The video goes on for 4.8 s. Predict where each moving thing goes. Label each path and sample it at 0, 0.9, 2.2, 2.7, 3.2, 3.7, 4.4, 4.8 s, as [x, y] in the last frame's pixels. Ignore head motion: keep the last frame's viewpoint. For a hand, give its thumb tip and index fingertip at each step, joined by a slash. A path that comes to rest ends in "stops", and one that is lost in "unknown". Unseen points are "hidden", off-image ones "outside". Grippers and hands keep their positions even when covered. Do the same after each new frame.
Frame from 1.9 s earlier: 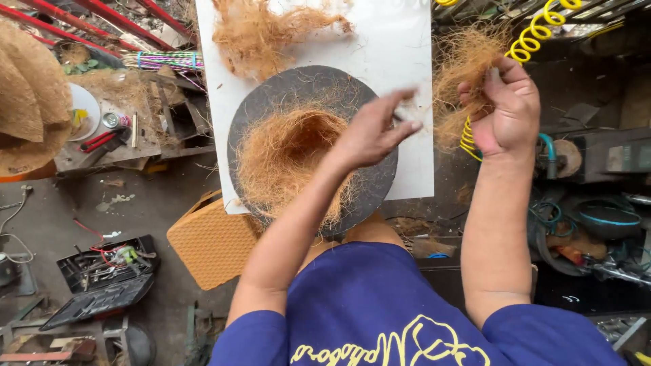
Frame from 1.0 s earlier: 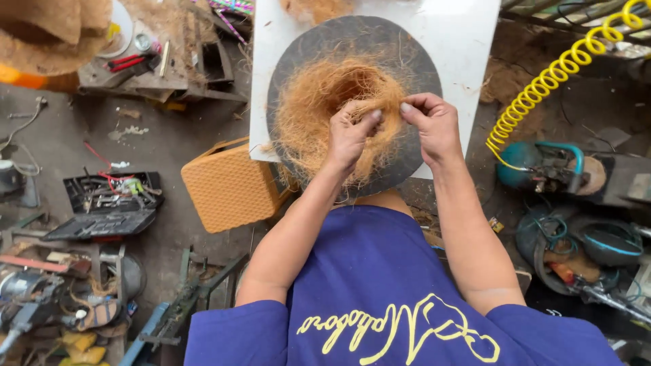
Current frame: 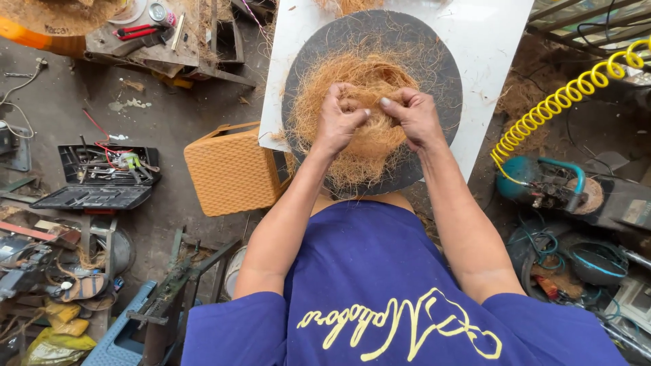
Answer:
small tuft of coconut fiber: [371, 102] [375, 81] [397, 53] [398, 22] hidden hidden hidden hidden
large clump of coconut fiber: [351, 5] [351, 5] [351, 5] [351, 5] outside outside stops
stringy tuft of coconut fiber: hidden hidden hidden hidden outside outside [590, 0] [596, 52]
left hand: [367, 113]/[352, 86] [352, 81]/[339, 65] [377, 60]/[373, 74] [391, 84]/[396, 86] outside outside outside [583, 41]/[581, 34]
right hand: [382, 101]/[387, 100] [399, 86]/[402, 79] [413, 64]/[420, 55] [464, 1]/outside outside outside outside [626, 34]/[619, 28]

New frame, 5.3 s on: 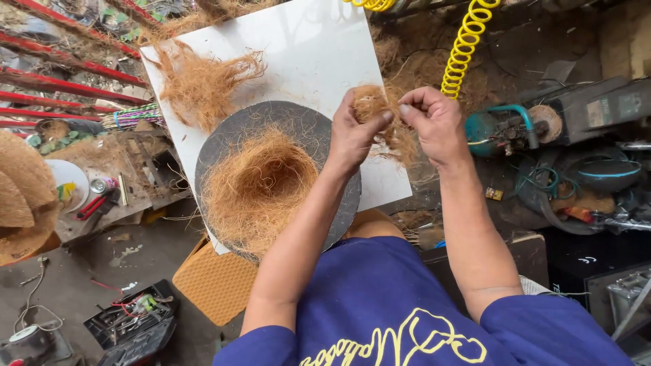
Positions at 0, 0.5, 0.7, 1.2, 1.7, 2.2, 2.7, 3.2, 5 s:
stringy tuft of coconut fiber: [381, 114] [359, 133] [350, 134] [380, 128] [360, 140] [365, 145] [375, 142] [382, 145] hidden
left hand: [391, 115]/[376, 90] [366, 122]/[348, 106] [359, 123]/[340, 105] [378, 128]/[362, 104] [358, 131]/[356, 122] [363, 138]/[367, 124] [371, 131]/[367, 134] [369, 135]/[370, 136] [402, 59]/[379, 42]
right hand: [404, 104]/[404, 97] [411, 108]/[414, 105] [419, 107]/[428, 95] [393, 130]/[394, 120] [368, 148]/[379, 103] [390, 137]/[382, 139] [380, 142]/[376, 132] [383, 140]/[385, 136] unknown

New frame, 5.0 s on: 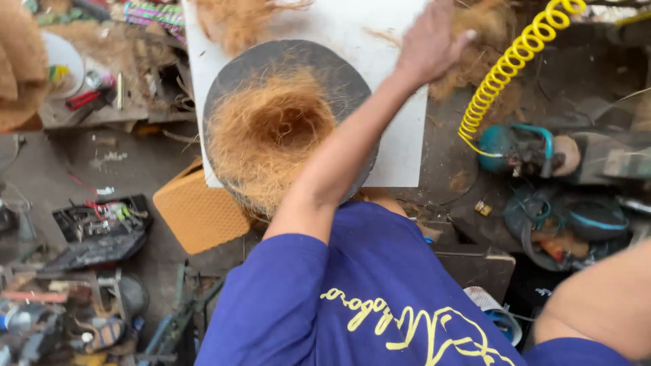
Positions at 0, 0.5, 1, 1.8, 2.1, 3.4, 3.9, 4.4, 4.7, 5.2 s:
large clump of coconut fiber: [234, 20] [234, 20] [234, 20] [234, 20] [234, 20] [234, 20] [234, 20] [234, 20] outside outside
stringy tuft of coconut fiber: hidden [308, 109] [308, 120] [314, 120] [316, 121] [326, 120] [282, 98] hidden hidden hidden
left hand: [474, 32]/[456, 3] [316, 114]/[311, 97] [303, 122]/[287, 104] [304, 121]/[304, 119] [302, 122]/[303, 127] [182, 120]/[186, 123] [71, 175]/[71, 175] [151, 90]/[148, 72] [242, 28]/outside outside

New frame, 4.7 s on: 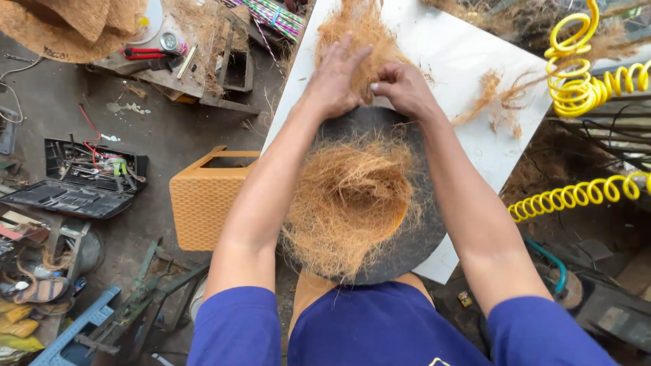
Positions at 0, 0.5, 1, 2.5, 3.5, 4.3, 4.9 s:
large clump of coconut fiber: [361, 46] [348, 47] [358, 52] [476, 75] [452, 75] [429, 95] [455, 108]
left hand: [366, 101]/[372, 47] [325, 48]/[322, 45] [312, 49]/[298, 21] [458, 65]/[459, 80] [484, 76]/[492, 72] [424, 71]/[424, 76] [397, 75]/[402, 41]
right hand: [371, 93]/[381, 95] [411, 58]/[416, 29] [413, 46]/[413, 50] [530, 65]/[544, 55] [510, 118]/[560, 73] [488, 84]/[483, 85] [559, 122]/[569, 105]

